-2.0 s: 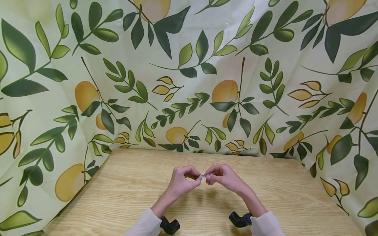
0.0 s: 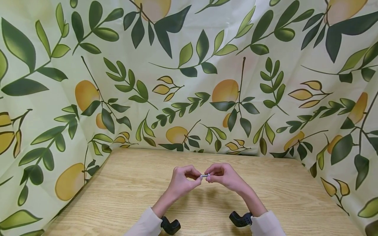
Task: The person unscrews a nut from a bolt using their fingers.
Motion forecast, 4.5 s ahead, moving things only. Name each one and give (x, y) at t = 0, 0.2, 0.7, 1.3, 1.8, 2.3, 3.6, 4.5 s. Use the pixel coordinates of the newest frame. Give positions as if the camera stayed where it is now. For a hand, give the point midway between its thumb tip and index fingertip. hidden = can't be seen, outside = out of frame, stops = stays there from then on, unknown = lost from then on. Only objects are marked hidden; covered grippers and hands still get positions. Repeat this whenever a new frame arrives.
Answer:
silver metal bolt: (204, 176) (204, 175) (204, 175) (204, 175) (204, 175) (203, 174) (174, 170) (170, 167)
small silver nut: (209, 175) (209, 175) (208, 175) (209, 175) (209, 174) (210, 173) (207, 175) (181, 165)
left hand: (204, 179) (204, 179) (204, 179) (203, 179) (204, 179) (203, 178) (173, 172) (167, 170)
right hand: (208, 179) (208, 179) (208, 179) (207, 179) (208, 178) (212, 175) (208, 177) (183, 167)

